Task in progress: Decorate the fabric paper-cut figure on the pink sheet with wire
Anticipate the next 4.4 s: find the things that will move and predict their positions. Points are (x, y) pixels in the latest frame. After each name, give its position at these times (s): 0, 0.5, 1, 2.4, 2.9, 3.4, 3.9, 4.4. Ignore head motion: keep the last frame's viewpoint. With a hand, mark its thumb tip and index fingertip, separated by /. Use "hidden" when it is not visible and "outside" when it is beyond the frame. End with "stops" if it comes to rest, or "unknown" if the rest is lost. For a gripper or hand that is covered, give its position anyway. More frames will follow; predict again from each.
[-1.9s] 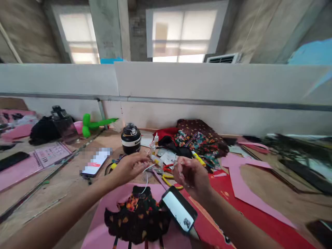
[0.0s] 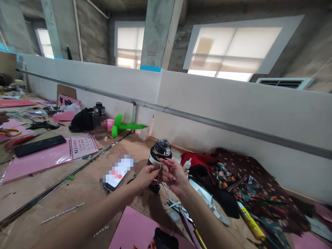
left hand: (165, 170)/(166, 174) (164, 166)/(163, 172) (163, 166)/(164, 170) (153, 172)/(153, 168) (162, 163)/(157, 160) (159, 160)/(156, 159) (158, 159)/(156, 159) (163, 160)/(156, 160)
right hand: (166, 159)/(160, 159) (167, 158)/(160, 157) (166, 160)/(159, 159) (169, 162)/(161, 161) (167, 157)/(160, 156) (167, 155)/(161, 154) (166, 157)/(160, 155) (186, 159)/(181, 157)

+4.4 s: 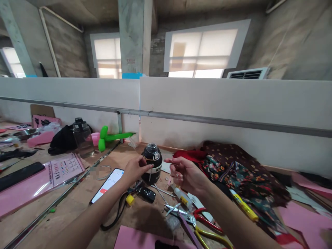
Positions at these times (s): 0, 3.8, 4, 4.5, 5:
twisted silver wire: (151, 170) hidden hidden outside outside
left hand: (152, 165)/(145, 166) outside outside outside outside
right hand: (172, 160)/(167, 159) outside outside outside/(103, 245) outside

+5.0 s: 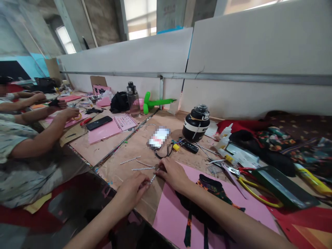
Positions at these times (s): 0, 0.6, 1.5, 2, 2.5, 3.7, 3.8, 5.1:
twisted silver wire: (154, 177) (153, 177) (266, 211) (291, 217) (287, 222) (276, 224) (276, 224) (288, 227)
left hand: (148, 184)/(150, 184) (147, 184)/(150, 183) (279, 228)/(267, 218) (295, 221)/(283, 230) (292, 224)/(274, 231) (269, 222)/(253, 224) (266, 222)/(250, 223) (291, 228)/(273, 234)
right hand: (157, 172)/(160, 168) (157, 171)/(158, 170) (271, 210)/(267, 211) (321, 217)/(298, 220) (297, 224)/(287, 230) (289, 228)/(289, 237) (292, 230)/(292, 239) (302, 233)/(298, 241)

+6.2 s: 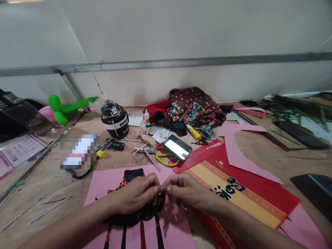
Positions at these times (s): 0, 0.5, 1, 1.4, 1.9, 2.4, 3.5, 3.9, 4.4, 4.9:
twisted silver wire: (162, 188) (162, 189) (162, 191) (162, 188) (162, 185) (161, 188) (164, 190) (161, 183) (158, 177) (157, 178)
left hand: (159, 187)/(157, 194) (159, 188)/(156, 196) (158, 191)/(156, 198) (160, 185)/(158, 195) (160, 181)/(160, 187) (162, 180)/(162, 185) (161, 181)/(156, 192) (156, 173)/(155, 185) (158, 175)/(157, 190) (152, 177)/(164, 184)
right hand: (162, 188)/(163, 196) (165, 189)/(164, 196) (164, 192)/(162, 198) (164, 187)/(164, 193) (163, 184)/(163, 191) (159, 200)/(157, 198) (167, 193)/(171, 201) (164, 186)/(160, 186) (169, 191)/(160, 179) (169, 189)/(159, 178)

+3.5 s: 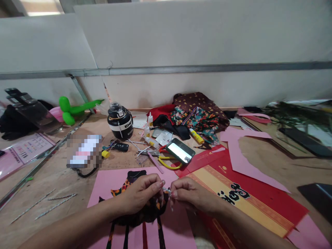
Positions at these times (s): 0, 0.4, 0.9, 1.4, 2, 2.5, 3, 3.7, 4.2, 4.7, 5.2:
twisted silver wire: (167, 191) (165, 184) (162, 179) (161, 179) (163, 191) (161, 187) (164, 185) (160, 180) (160, 178) (165, 181) (161, 180)
left hand: (165, 182)/(160, 193) (160, 175)/(158, 187) (162, 176)/(160, 191) (156, 178)/(167, 186) (163, 180)/(164, 178) (164, 179)/(162, 190) (164, 182)/(165, 192) (163, 181)/(163, 191) (164, 185)/(164, 195) (161, 180)/(164, 178) (164, 185)/(162, 200)
right hand: (170, 194)/(174, 203) (167, 188)/(163, 187) (172, 192)/(164, 180) (172, 190)/(163, 179) (168, 181)/(166, 180) (169, 183)/(164, 178) unknown

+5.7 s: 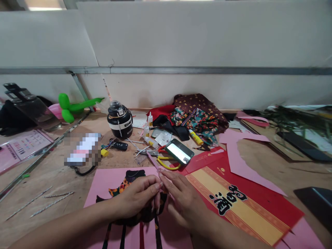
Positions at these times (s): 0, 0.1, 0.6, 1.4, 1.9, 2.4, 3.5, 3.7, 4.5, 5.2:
right hand: (171, 199)/(158, 175) (170, 199)/(158, 175) (172, 202)/(156, 176) (171, 205)/(159, 177) (170, 203)/(159, 176) (169, 203)/(158, 176) (169, 206)/(158, 177) stops

